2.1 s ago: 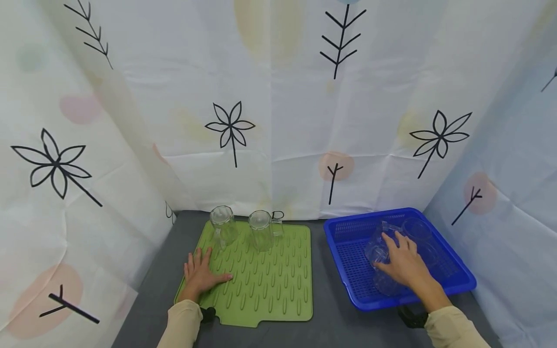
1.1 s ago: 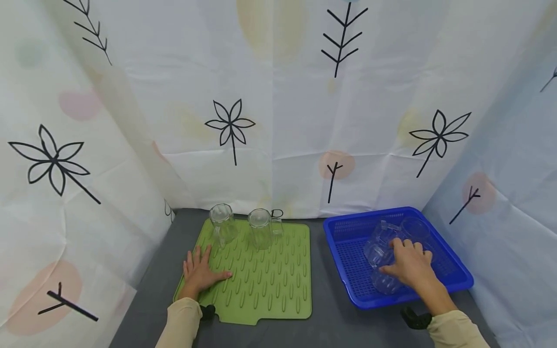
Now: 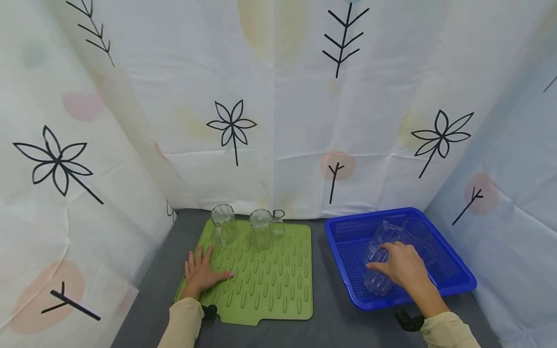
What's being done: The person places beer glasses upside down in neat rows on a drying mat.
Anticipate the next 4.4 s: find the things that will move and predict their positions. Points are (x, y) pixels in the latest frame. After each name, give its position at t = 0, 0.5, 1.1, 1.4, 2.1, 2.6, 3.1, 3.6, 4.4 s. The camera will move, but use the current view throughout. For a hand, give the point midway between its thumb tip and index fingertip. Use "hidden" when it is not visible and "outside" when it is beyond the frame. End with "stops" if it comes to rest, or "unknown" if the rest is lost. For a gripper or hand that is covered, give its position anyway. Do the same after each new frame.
clear glass beer mug: (386, 272) (381, 272) (373, 269) (370, 263) (355, 241) (343, 237) (334, 235) (320, 238) (300, 235)
right hand: (373, 259) (366, 265) (365, 262) (364, 253) (362, 232) (356, 227) (346, 228) (332, 232) (313, 228)

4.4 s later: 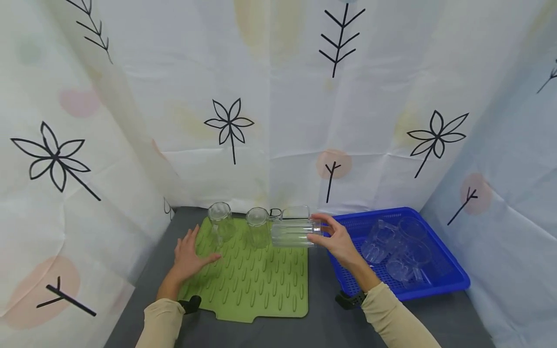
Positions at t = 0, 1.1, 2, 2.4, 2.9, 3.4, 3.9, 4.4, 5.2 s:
clear glass beer mug: (296, 233) (284, 233) (283, 236) (285, 237) (290, 235) (293, 236) (294, 233) stops
left hand: (206, 241) (262, 219) (279, 231) (283, 236) (291, 236) (299, 240) (302, 238) (303, 231) (305, 228)
right hand: (309, 227) (298, 227) (296, 226) (299, 228) (311, 225) (329, 224) (340, 225) unknown

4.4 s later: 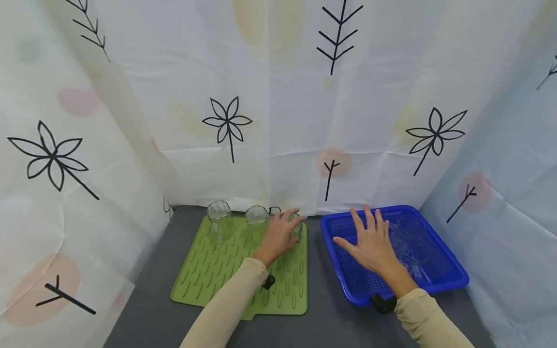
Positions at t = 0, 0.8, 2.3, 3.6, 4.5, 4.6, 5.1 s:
left hand: (302, 229) (304, 226) (277, 228) (206, 248) unknown

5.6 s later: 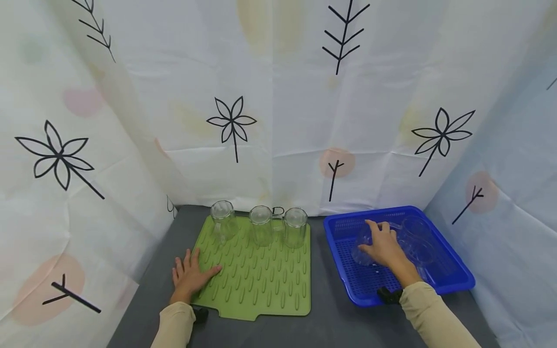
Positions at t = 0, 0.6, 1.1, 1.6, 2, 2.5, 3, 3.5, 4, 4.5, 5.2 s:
clear glass beer mug: (370, 243) (365, 241) (361, 231) (347, 226) (333, 228) (312, 231) (295, 241) (279, 246) (268, 250) (263, 252) (260, 252)
left hand: (205, 259) (205, 259) (206, 259) (206, 259) (206, 258) (206, 259) (206, 259) (206, 259) (203, 256) (214, 243) (243, 237)
right hand: (363, 234) (365, 231) (368, 220) (359, 218) (348, 223) (327, 228) (308, 238) (292, 243) (280, 247) (275, 250) (273, 251)

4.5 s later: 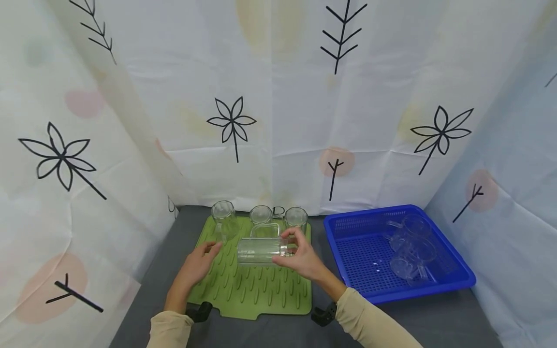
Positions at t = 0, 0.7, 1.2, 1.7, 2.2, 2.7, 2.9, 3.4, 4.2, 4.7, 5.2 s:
clear glass beer mug: (263, 251) (260, 250) (260, 254) (260, 254) (254, 252) (237, 251) (232, 251) (225, 252) (221, 255) stops
left hand: (215, 243) (244, 237) (252, 247) (253, 250) (246, 245) (233, 243) (229, 243) (226, 246) (224, 252) (228, 252) (221, 245)
right hand: (276, 249) (273, 249) (273, 249) (273, 249) (271, 249) (289, 242) (297, 239) (312, 233) (344, 230) (354, 231) (364, 232)

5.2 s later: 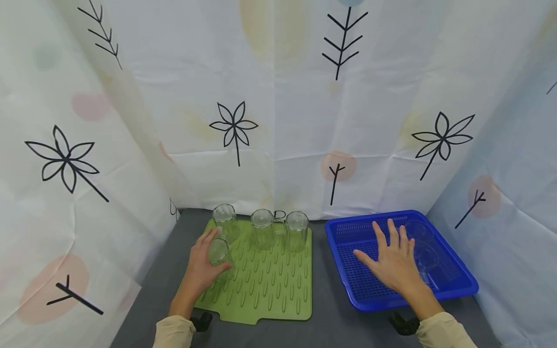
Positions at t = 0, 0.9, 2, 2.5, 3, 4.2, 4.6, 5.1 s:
clear glass beer mug: (415, 265) (415, 265) (415, 265) (413, 264) (408, 263) (398, 262) (384, 252) (368, 245)
left hand: (222, 249) (210, 267) (211, 275) stops
right hand: (365, 237) (387, 235) (402, 242) (405, 251) (401, 252) (388, 254) (384, 247) (376, 240)

